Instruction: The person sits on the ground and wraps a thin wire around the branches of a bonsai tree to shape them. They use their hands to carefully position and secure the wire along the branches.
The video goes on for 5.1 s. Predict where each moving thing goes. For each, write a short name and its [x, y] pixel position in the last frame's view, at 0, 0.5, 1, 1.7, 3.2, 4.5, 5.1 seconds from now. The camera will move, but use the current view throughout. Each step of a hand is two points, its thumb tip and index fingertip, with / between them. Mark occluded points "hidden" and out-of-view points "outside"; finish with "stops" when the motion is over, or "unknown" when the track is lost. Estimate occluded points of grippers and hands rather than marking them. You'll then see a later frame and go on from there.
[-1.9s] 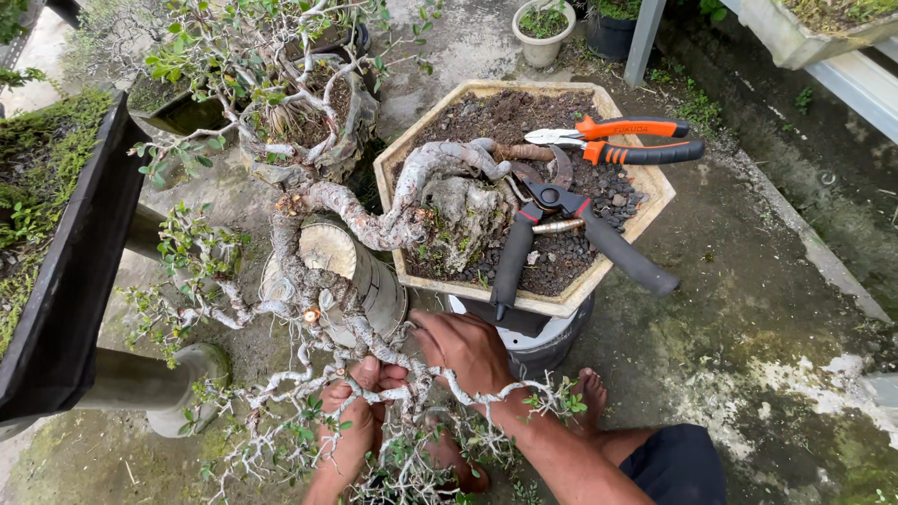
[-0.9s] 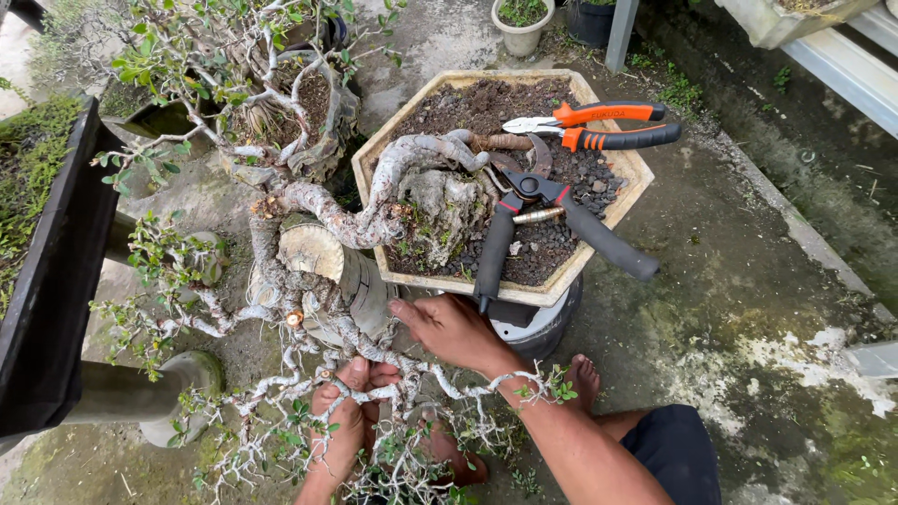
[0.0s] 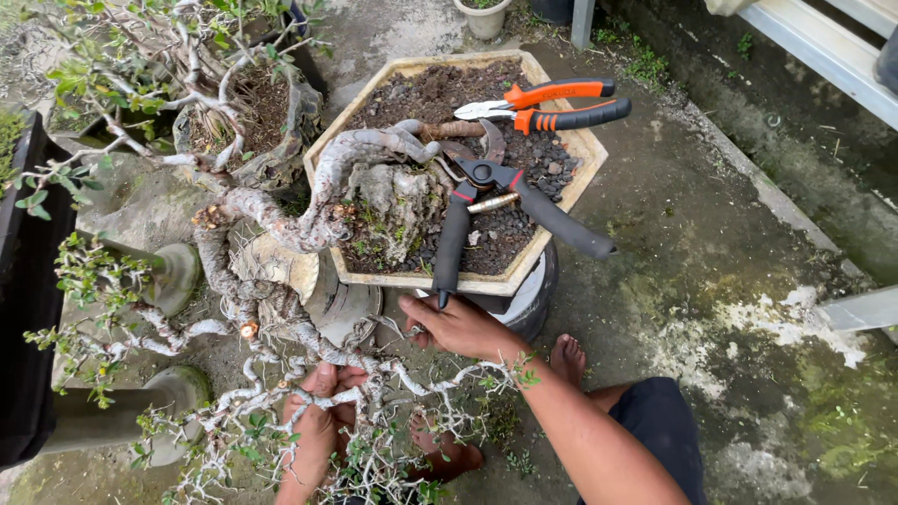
bonsai tree in hexagonal pot: [393, 199] [393, 199] [393, 199] [393, 199] [393, 199] [393, 199] [387, 223]
thin bonsai wire: [384, 323] [390, 323] [422, 326] [420, 323] [407, 327] stops
left hand: [326, 361]/[359, 375] [324, 363]/[357, 374] [324, 362]/[355, 376] [323, 362]/[350, 378] [322, 361]/[355, 376] [305, 395]/[339, 373] outside
right hand: [402, 306]/[407, 335] [396, 316]/[415, 339] [441, 339]/[423, 315] [434, 329]/[408, 318] [447, 326]/[456, 302] [528, 319]/[531, 311] [498, 306]/[510, 279]

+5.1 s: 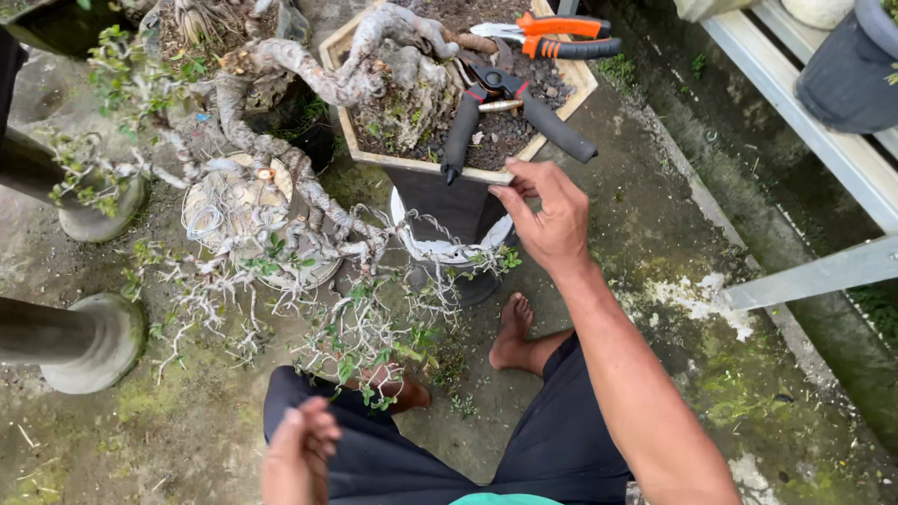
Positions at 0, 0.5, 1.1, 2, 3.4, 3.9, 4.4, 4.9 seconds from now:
bonsai tree in hexagonal pot: [400, 112] [382, 103] [391, 99] stops
thin bonsai wire: [400, 224] [406, 231] [413, 239] [409, 233] [406, 233] [408, 234] [405, 226] [404, 225]
left hand: [297, 413]/[324, 404] [420, 349]/[425, 328] [429, 258]/[404, 234] [397, 205]/[401, 230] [391, 207]/[401, 222] [393, 220]/[402, 228] [393, 207]/[400, 227] [396, 207]/[403, 224]
right hand: [494, 191]/[509, 167] [452, 207]/[460, 179] [423, 235]/[411, 229] [410, 249]/[402, 239] [414, 244]/[407, 236] [414, 251]/[408, 234] [411, 230]/[400, 226] [408, 230]/[399, 230]

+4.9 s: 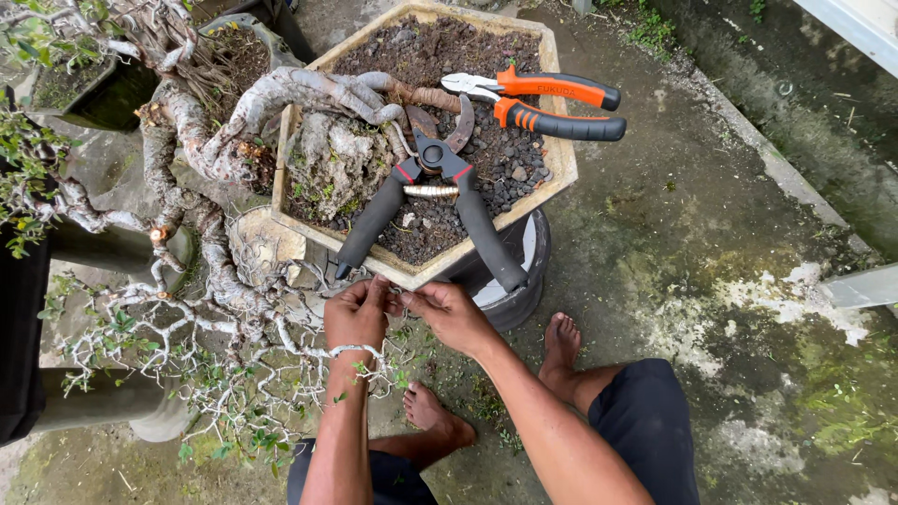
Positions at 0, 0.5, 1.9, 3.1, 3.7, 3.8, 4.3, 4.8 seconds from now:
right hand: [401, 298]/[392, 296] [398, 311]/[392, 303] [414, 321]/[406, 308] [409, 322]/[411, 311] [407, 325]/[408, 317] [404, 324]/[405, 317] [405, 312]/[404, 311] [410, 310]/[401, 313]

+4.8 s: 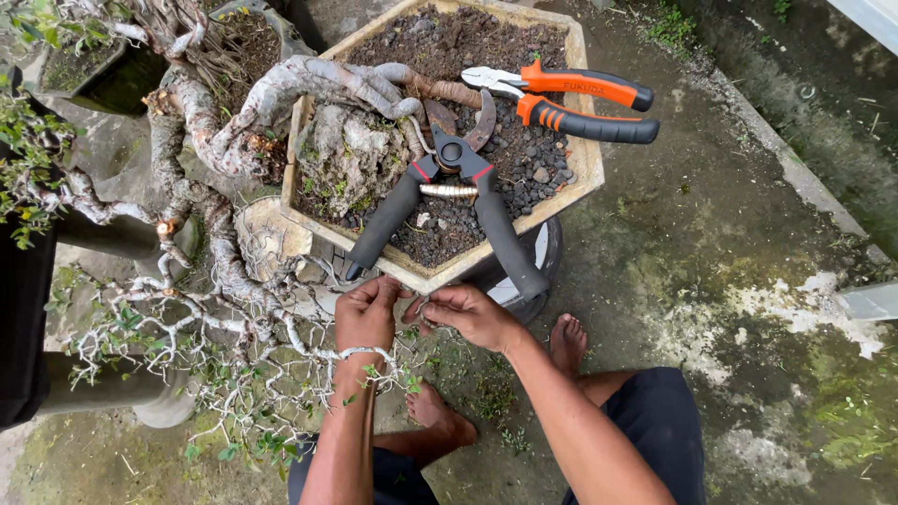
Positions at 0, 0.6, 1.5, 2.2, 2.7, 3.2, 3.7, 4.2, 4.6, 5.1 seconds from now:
right hand: [418, 311]/[408, 313] [409, 311]/[429, 315] [424, 309]/[434, 315] [413, 309]/[413, 317] [414, 298]/[405, 306] [406, 298]/[405, 287] [419, 304]/[413, 299] [415, 313]/[416, 316] [422, 311]/[411, 303] [420, 310]/[406, 311]

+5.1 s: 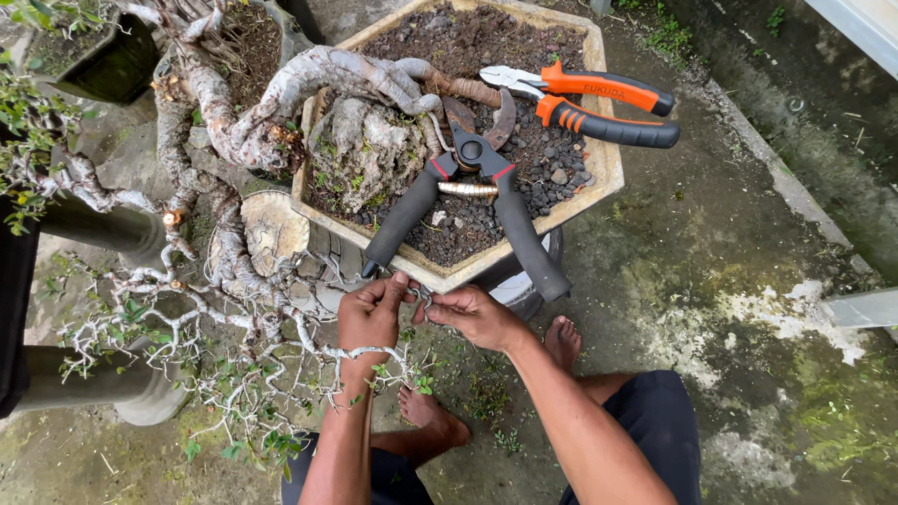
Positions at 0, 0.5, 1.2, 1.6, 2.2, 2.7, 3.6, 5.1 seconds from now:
thin bonsai wire: [420, 293] [420, 295] [415, 293] [414, 287] [409, 287] [405, 291] [382, 279] [394, 284]
left hand: [405, 273]/[417, 293] [407, 273]/[418, 289] [404, 272]/[412, 285] [401, 271]/[410, 285] [403, 275]/[407, 288] [382, 266]/[395, 288] [334, 266]/[357, 276] [382, 274]/[381, 285]
right hand: [426, 311]/[411, 312] [425, 314]/[413, 308] [416, 307]/[409, 305] [438, 295]/[423, 289] [414, 299]/[407, 294] [410, 304]/[406, 297] [406, 294]/[399, 288] [406, 292]/[396, 286]

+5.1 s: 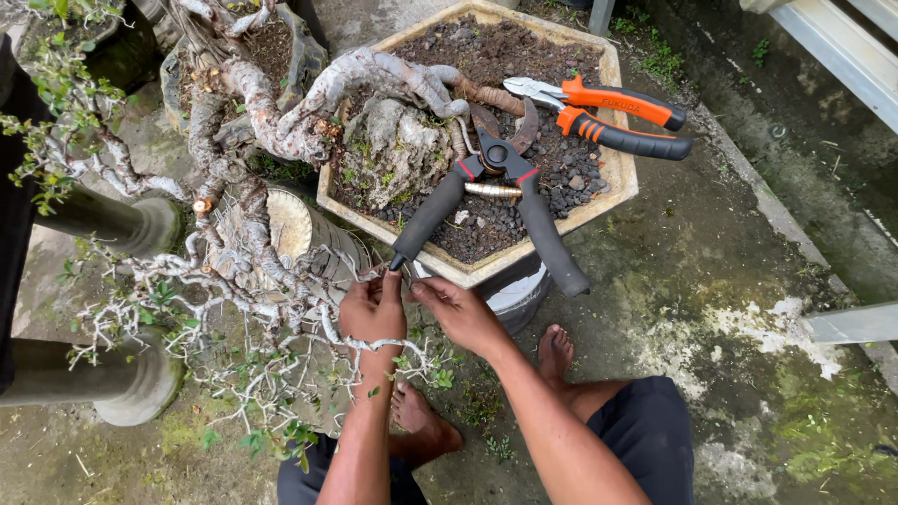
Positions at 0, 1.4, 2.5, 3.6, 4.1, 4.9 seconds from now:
bonsai tree in hexagonal pot: [401, 159] [401, 159] [401, 159] [379, 177] [394, 193] [394, 219]
left hand: [394, 272]/[392, 283] [410, 267]/[413, 280] [408, 271]/[410, 281] outside/[343, 502] outside outside
right hand: [417, 290]/[406, 284] [420, 298]/[417, 303] [434, 312]/[434, 287] [441, 286]/[451, 264] [506, 284]/[512, 256] [623, 339]/[617, 325]

